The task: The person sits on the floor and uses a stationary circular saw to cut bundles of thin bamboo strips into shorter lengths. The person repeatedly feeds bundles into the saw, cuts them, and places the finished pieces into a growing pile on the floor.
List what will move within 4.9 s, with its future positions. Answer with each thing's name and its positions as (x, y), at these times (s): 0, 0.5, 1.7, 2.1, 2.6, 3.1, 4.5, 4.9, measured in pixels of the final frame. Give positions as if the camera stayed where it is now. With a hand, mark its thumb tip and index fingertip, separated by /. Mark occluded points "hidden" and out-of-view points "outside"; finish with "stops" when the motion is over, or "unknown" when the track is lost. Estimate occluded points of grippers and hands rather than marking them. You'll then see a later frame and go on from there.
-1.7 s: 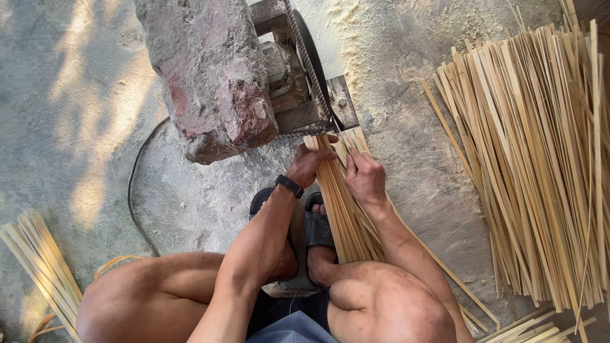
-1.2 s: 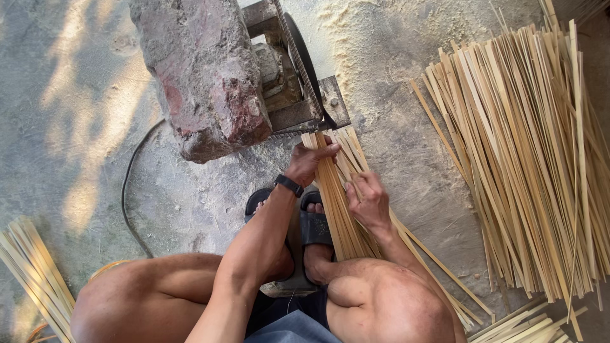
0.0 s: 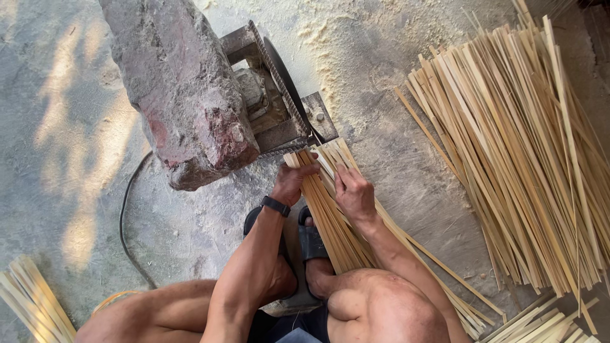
bundle of thin bamboo strips: (324, 213) (327, 215) (324, 213) (324, 215) (323, 215) (323, 214) (333, 223) (337, 221)
left hand: (317, 166)/(315, 158) (324, 164)/(320, 163) (317, 161)/(317, 157) (318, 163)/(315, 162) (318, 168)/(317, 157) (317, 164)/(317, 162) (326, 168)/(324, 163) (328, 174)/(326, 160)
right hand: (337, 172)/(337, 163) (346, 181)/(348, 172) (333, 168)/(333, 161) (343, 178)/(344, 172) (342, 180)/(342, 173) (336, 166)/(335, 161) (345, 202)/(347, 193) (352, 200)/(352, 192)

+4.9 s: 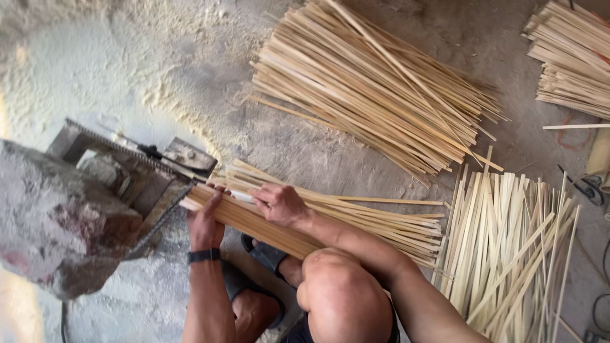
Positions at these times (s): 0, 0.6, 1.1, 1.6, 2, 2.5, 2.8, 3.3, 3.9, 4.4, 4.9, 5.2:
bundle of thin bamboo strips: (255, 225) (251, 222) (249, 222) (254, 222) (252, 222) (253, 225) (253, 224) (250, 225) (246, 226) stops
left hand: (218, 194)/(212, 185) (214, 194)/(215, 191) (220, 207)/(220, 188) (213, 191)/(208, 188) (216, 195)/(209, 186) (214, 194)/(207, 188) (214, 195)/(209, 188) (212, 192)/(210, 190) (211, 194)/(210, 192) (213, 191)/(210, 186) (208, 194)/(209, 194) (211, 190)/(216, 192)
right hand: (255, 200)/(252, 195) (245, 190)/(241, 184) (232, 188)/(235, 189) (243, 186)/(241, 181) (233, 189)/(233, 187) (245, 191)/(244, 182) (236, 191)/(233, 186) (235, 189)/(233, 187) (218, 186)/(214, 179) (240, 196)/(237, 191) (234, 188)/(231, 186) (244, 205)/(240, 198)

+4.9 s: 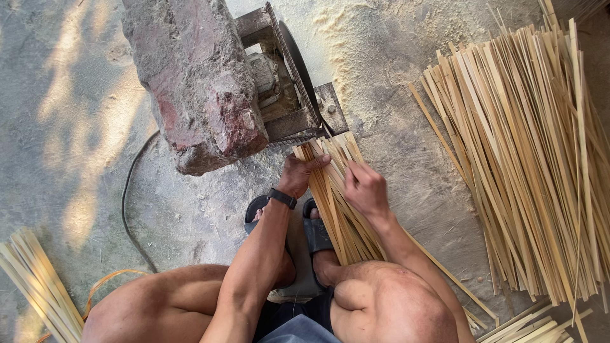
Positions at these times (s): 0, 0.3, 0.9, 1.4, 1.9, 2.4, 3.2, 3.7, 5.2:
right hand: (348, 169)/(346, 163) (348, 193)/(350, 184) (348, 174)/(346, 164) (341, 160)/(338, 157) (344, 189)/(346, 179) (333, 151)/(334, 142) (334, 152)/(334, 144) (344, 187)/(342, 182) (349, 170)/(348, 160)

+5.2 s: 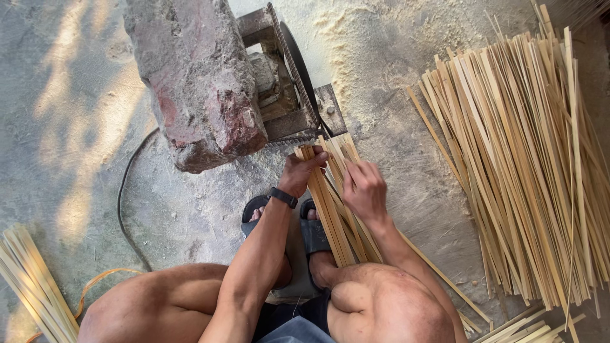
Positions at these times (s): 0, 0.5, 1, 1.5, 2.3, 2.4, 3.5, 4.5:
right hand: (347, 171)/(346, 161) (336, 159)/(336, 149) (344, 187)/(343, 178) (334, 159)/(334, 149) (335, 158)/(334, 148) (348, 180)/(350, 168) (347, 170)/(346, 165) (353, 181)/(353, 172)

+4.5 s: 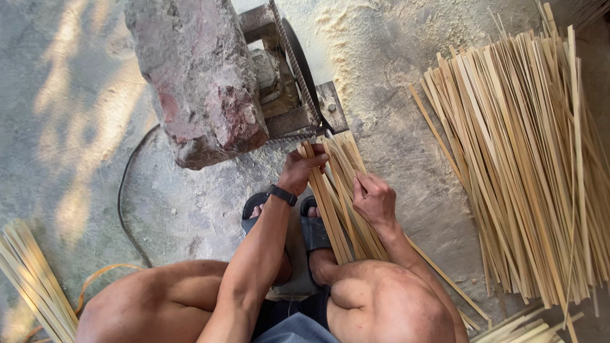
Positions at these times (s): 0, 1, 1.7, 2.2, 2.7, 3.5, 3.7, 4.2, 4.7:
right hand: (353, 178)/(354, 168) (333, 150)/(335, 142) (349, 182)/(349, 170) (334, 149)/(335, 139) (348, 179)/(347, 169) (351, 186)/(353, 174) (348, 177)/(347, 168) (334, 148)/(336, 147) (346, 186)/(348, 175)

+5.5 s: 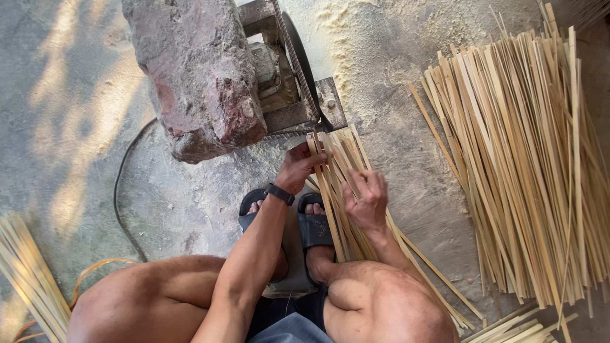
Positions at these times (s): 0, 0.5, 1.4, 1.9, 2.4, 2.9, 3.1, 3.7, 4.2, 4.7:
left hand: (325, 156)/(324, 148) (323, 154)/(318, 149) (327, 161)/(329, 147) (328, 157)/(327, 151) (326, 155)/(327, 147) (331, 153)/(332, 149) (326, 153)/(327, 146) (328, 152)/(331, 148) (328, 150)/(332, 148) (339, 191)/(338, 189)
right hand: (347, 182)/(350, 172) (344, 163)/(343, 156) (342, 161)/(342, 154) (349, 173)/(351, 164) (336, 150)/(336, 140) (341, 185)/(342, 178) (342, 167)/(343, 158) (345, 188)/(350, 173) (333, 149)/(335, 138) (351, 232)/(391, 196)

